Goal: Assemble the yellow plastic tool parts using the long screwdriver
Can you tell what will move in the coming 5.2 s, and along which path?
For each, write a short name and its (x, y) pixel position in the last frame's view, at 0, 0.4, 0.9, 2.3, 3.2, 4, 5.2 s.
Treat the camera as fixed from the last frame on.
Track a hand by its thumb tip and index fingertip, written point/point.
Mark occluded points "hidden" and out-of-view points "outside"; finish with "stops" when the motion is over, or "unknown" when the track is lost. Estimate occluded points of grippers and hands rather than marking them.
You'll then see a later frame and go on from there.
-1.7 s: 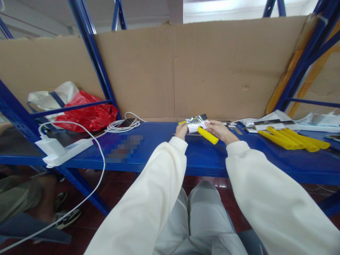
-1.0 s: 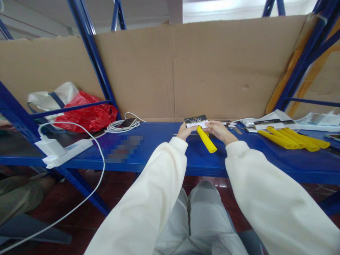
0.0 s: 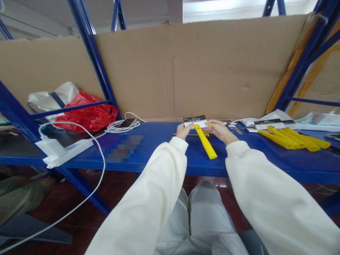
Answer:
yellow scraper with black-and-white card: (201, 135) (202, 137) (201, 138) (199, 132) (205, 131) (208, 131) (285, 132)
left hand: (197, 123)/(192, 123) (193, 123)/(189, 124) (191, 124)/(185, 121) (201, 126)/(199, 122) (203, 129)/(198, 120) (203, 127)/(200, 121) (199, 127)/(198, 122)
right hand: (202, 124)/(206, 122) (202, 126)/(207, 121) (203, 127)/(204, 121) (205, 124)/(211, 122) (198, 126)/(204, 125) (201, 129)/(200, 125) (280, 132)/(272, 130)

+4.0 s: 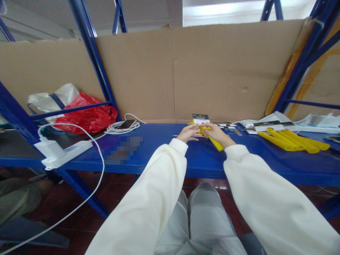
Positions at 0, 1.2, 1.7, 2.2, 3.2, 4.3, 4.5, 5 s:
yellow scraper with black-and-white card: (208, 132) (285, 134) hidden hidden (288, 135) stops
yellow T-shaped scraper handle: hidden (198, 128) (198, 128) (198, 128) (197, 129) (195, 124) (201, 124) (206, 126)
left hand: (202, 129)/(200, 123) (199, 129)/(198, 124) (199, 130)/(199, 124) (198, 130)/(198, 126) (195, 133)/(196, 129) (195, 130)/(194, 127) (199, 131)/(198, 126) (201, 133)/(203, 129)
right hand: (200, 130)/(199, 127) (280, 133)/(271, 132) unknown

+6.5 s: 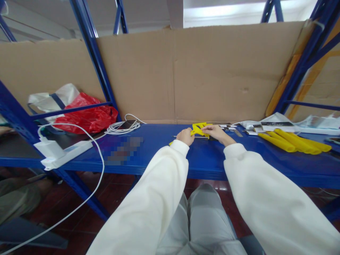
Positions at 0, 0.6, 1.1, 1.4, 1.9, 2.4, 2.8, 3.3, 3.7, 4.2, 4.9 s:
thin metal scraper blade: hidden hidden hidden hidden hidden hidden hidden hidden (220, 117) (197, 130) (200, 131)
left hand: (192, 135)/(192, 133) (195, 137)/(194, 133) (197, 138)/(196, 134) (197, 138)/(197, 135) (197, 138)/(197, 135) (197, 138)/(197, 135) (197, 138)/(197, 135) (197, 138)/(197, 135) (197, 138)/(197, 135) (198, 138)/(197, 133) (196, 137)/(199, 131)
right hand: (201, 131)/(200, 131) (214, 127)/(211, 126) (234, 130)/(245, 132) (234, 130)/(244, 132) (235, 130)/(242, 132) stops

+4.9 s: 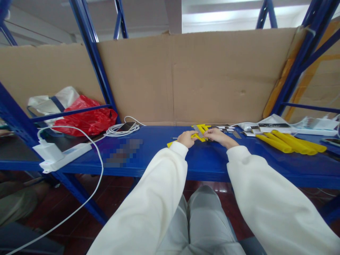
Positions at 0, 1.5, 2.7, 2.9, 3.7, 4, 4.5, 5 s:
thin metal scraper blade: (199, 132) (203, 133) (207, 136) (208, 136) (209, 136) (204, 131) stops
left hand: (195, 138)/(198, 133) (196, 139)/(200, 135) (198, 139)/(204, 137) (198, 139)/(206, 136) (200, 139)/(207, 133) (197, 135)/(202, 129) stops
right hand: (201, 136)/(204, 138) (200, 136)/(201, 134) (201, 132)/(205, 132) (202, 132)/(204, 132) (201, 130)/(206, 131) (219, 124)/(219, 126) (221, 137)/(217, 137) (217, 136)/(215, 135)

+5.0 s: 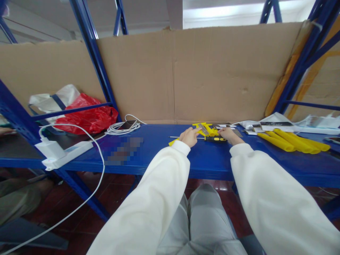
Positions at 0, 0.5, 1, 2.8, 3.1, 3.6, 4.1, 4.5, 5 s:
yellow plastic clamp plate: (214, 132) (214, 132) (214, 132) (215, 124) (210, 125) (210, 126) (205, 130) (204, 133) (204, 134)
right hand: (218, 134)/(216, 134) (220, 135)/(220, 135) (217, 134)/(220, 131) (213, 125)/(213, 121) (207, 125)/(208, 123) (206, 126)/(210, 125) (201, 130)/(208, 129) (198, 132)/(205, 132) (199, 133)/(206, 132)

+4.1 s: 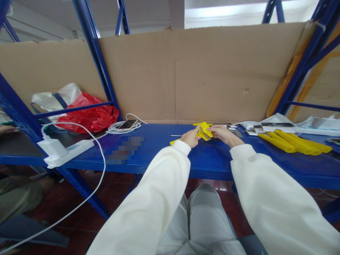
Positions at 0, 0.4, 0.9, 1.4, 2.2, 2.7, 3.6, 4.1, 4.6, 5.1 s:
yellow plastic clamp plate: (206, 130) (205, 133) (205, 134) (206, 134) (207, 137) (206, 137) (207, 138) (207, 137) (208, 140) (208, 141)
left hand: (199, 137)/(201, 125) (198, 137)/(199, 125) (198, 137)/(199, 124) (198, 136)/(203, 131) (200, 139)/(203, 135) (201, 140)/(204, 135) (201, 140)/(204, 135) (201, 140)/(205, 136) stops
right hand: (202, 130)/(209, 129) (199, 132)/(205, 132) (199, 132)/(207, 132) (206, 128)/(211, 125) (229, 134)/(227, 131) (229, 133)/(226, 130) (228, 133)/(224, 132) (225, 135)/(225, 135) (205, 131)/(207, 132) (205, 133)/(206, 134)

